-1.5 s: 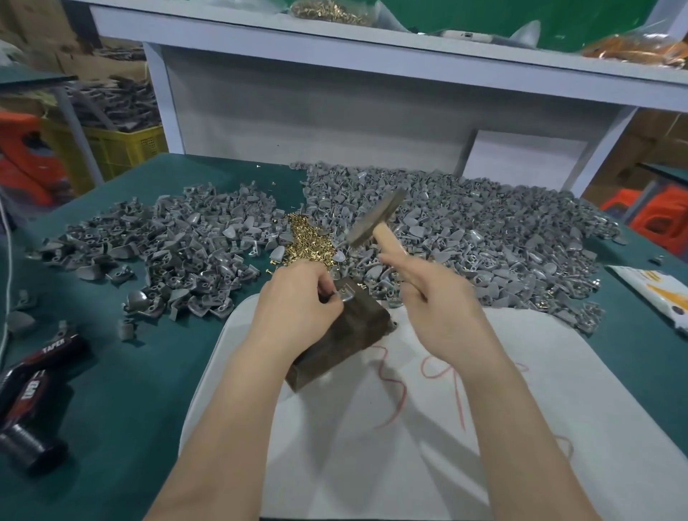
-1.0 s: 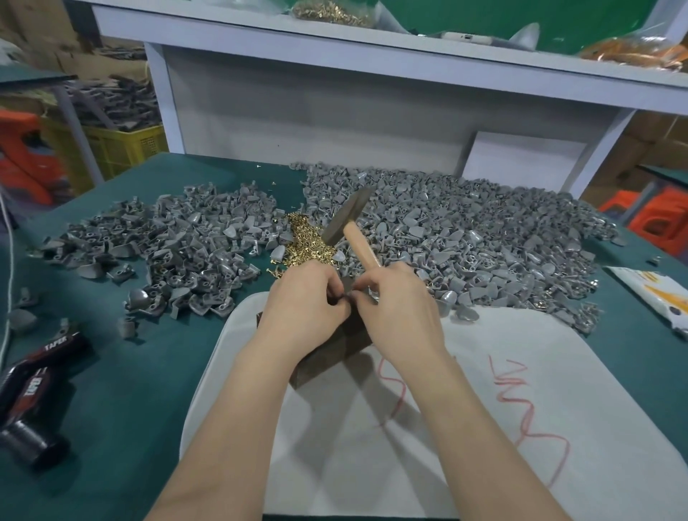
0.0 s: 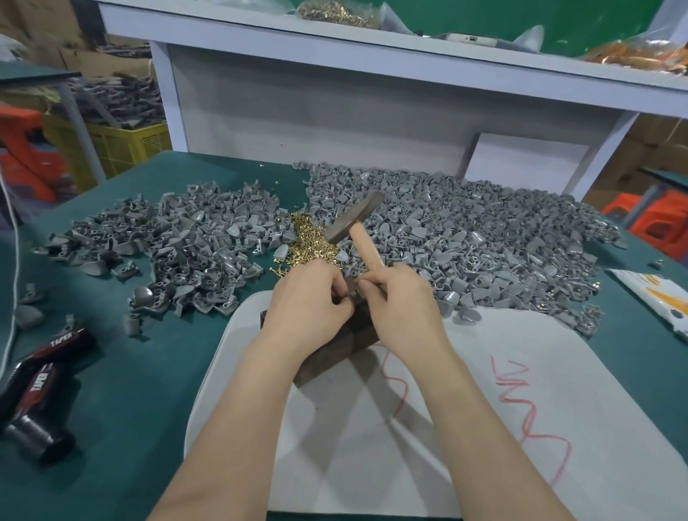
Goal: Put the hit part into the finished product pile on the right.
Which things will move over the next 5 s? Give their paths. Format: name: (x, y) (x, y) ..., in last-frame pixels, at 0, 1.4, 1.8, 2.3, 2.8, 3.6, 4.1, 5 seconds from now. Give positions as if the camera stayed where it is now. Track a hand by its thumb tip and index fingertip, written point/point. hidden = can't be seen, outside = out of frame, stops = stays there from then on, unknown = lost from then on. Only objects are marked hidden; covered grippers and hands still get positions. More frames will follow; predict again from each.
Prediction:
hammer with wooden handle: (365, 245) (360, 246) (362, 245) (368, 246) (361, 245) (354, 244) (358, 248) (403, 264)
right hand: (364, 278)/(356, 286) (359, 286)/(353, 287) (359, 287)/(353, 288) (360, 287)/(355, 287) (359, 283)/(354, 285) (361, 283)/(356, 284) (358, 283)/(353, 285) (415, 290)/(401, 247)

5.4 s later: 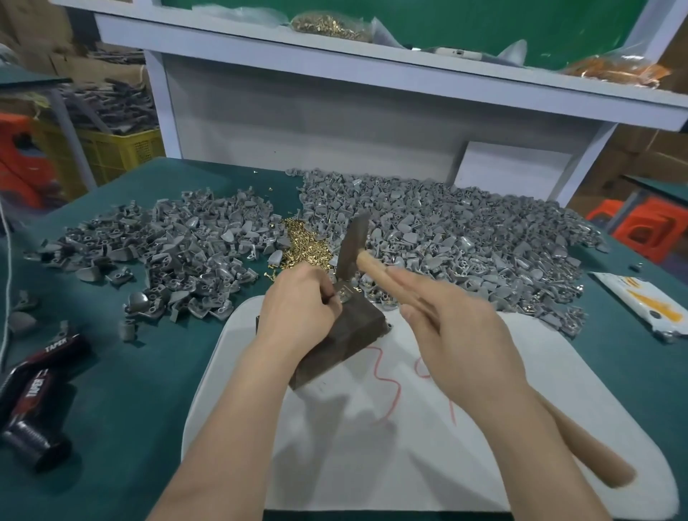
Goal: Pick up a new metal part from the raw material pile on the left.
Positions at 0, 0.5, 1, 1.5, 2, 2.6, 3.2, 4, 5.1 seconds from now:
hammer with wooden handle: (387, 279) (380, 290) (392, 273) (393, 285) (394, 298) stops
small gray metal part: (343, 293) (340, 296) (342, 294) (343, 272) hidden hidden hidden hidden hidden
small gray metal part: hidden hidden hidden hidden hidden hidden (233, 240) (347, 268) (352, 276)
left hand: (334, 294)/(333, 301) (334, 294)/(329, 302) (333, 291)/(335, 296) (339, 278)/(346, 277) (198, 259)/(187, 244) (201, 261)/(187, 246) (236, 236)/(233, 231) (343, 276)/(339, 283) (351, 276)/(353, 278)
right hand: (402, 299)/(377, 256) (398, 306)/(367, 265) (393, 293)/(392, 269) (343, 272)/(340, 261) (274, 252)/(265, 239) (260, 268)/(256, 268) (262, 268)/(259, 266) (360, 254)/(351, 251) (354, 278)/(350, 270)

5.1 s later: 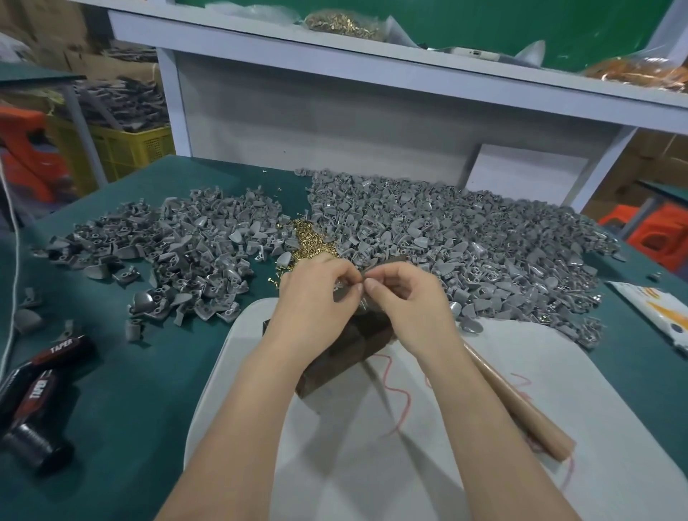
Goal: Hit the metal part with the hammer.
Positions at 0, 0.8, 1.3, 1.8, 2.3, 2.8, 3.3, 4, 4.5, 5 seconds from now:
hammer with wooden handle: (482, 367) (482, 367) (482, 367) (482, 367) (482, 367) (417, 283) (408, 288) (411, 279) (415, 275) (412, 318)
small gray metal part: (362, 281) (352, 307) (353, 306) (354, 306) (358, 307) (352, 302) (352, 302) (350, 300) (350, 299) (351, 278)
left hand: (361, 282)/(364, 284) (353, 304)/(349, 308) (355, 302)/(350, 305) (353, 302)/(347, 310) (353, 302)/(350, 306) (343, 296)/(341, 303) (345, 299)/(341, 305) (345, 297)/(342, 305) (343, 294)/(344, 301) (347, 279)/(353, 275)
right hand: (364, 284)/(361, 275) (359, 294)/(354, 296) (362, 291)/(355, 289) (360, 295)/(358, 296) (374, 284)/(363, 286) (416, 305)/(425, 302) (418, 307)/(401, 257) (425, 306)/(412, 255) (412, 289)/(412, 261) (352, 277)/(347, 275)

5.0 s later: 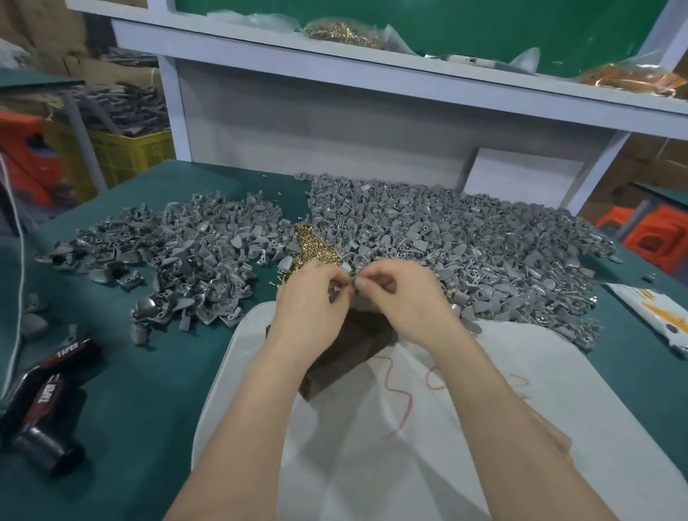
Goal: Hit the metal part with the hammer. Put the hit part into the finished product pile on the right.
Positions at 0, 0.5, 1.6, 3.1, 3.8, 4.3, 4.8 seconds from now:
small gray metal part: hidden hidden hidden (276, 237) (361, 308) stops
left hand: (349, 282)/(354, 279) (235, 261)/(232, 246) (241, 264)/(239, 246) (269, 238)/(270, 231) (353, 298)/(355, 299) stops
right hand: (353, 280)/(348, 278) (296, 262)/(282, 251) (294, 275)/(275, 260) (287, 272)/(285, 282) (388, 284)/(383, 271) (358, 301)/(355, 303) (356, 297)/(360, 305)

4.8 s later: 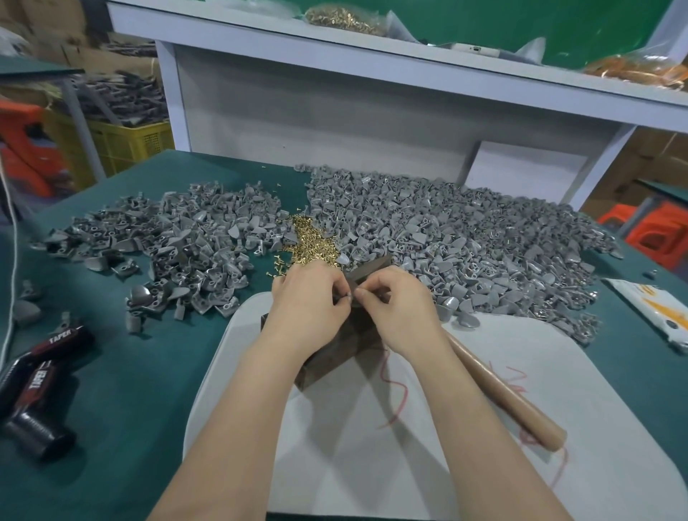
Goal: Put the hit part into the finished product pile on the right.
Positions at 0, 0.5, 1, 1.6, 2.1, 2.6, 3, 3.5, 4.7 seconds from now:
hammer with wooden handle: (462, 354) (462, 354) (462, 354) (462, 354) (462, 354) (462, 354) (401, 301) (415, 269) (389, 284)
small gray metal part: (354, 299) (352, 298) (352, 298) (354, 297) (352, 298) (353, 298) (357, 299) (346, 293) (340, 294)
left hand: (348, 288)/(350, 293) (348, 289)/(349, 293) (346, 289)/(349, 294) (347, 290)/(347, 294) (344, 290)/(349, 294) (344, 290)/(348, 295) (347, 292)/(347, 297) (336, 286)/(333, 289) (341, 294)/(335, 297)
right hand: (354, 289)/(357, 296) (355, 291)/(354, 299) (356, 289)/(353, 298) (360, 291)/(355, 293) (364, 291)/(357, 294) (361, 288)/(357, 291) (407, 296)/(422, 309) (421, 282)/(425, 295) (399, 300)/(373, 257)

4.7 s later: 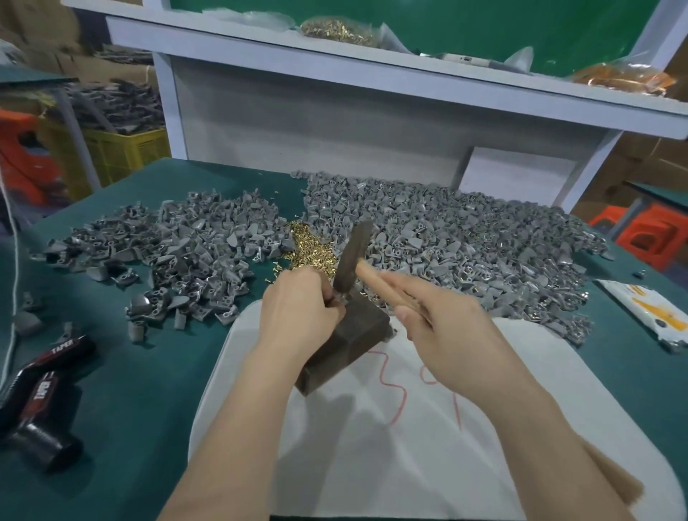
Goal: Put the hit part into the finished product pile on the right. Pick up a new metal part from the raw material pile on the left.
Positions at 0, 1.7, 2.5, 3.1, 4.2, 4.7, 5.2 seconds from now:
hammer with wooden handle: (387, 290) (384, 312) stops
small gray metal part: hidden hidden (265, 232) (355, 268) (357, 301) (351, 298) (350, 296)
left hand: (340, 299)/(334, 302) (259, 234)/(256, 214) (261, 237)/(259, 230) (348, 269)/(347, 270) (355, 303)/(355, 300) (349, 301)/(350, 301) (345, 301)/(348, 305)
right hand: (397, 305)/(371, 263) (265, 262)/(265, 273) (301, 282)/(303, 278) (362, 253)/(362, 248) (366, 298)/(360, 300) (362, 291)/(353, 294) (360, 287)/(354, 286)

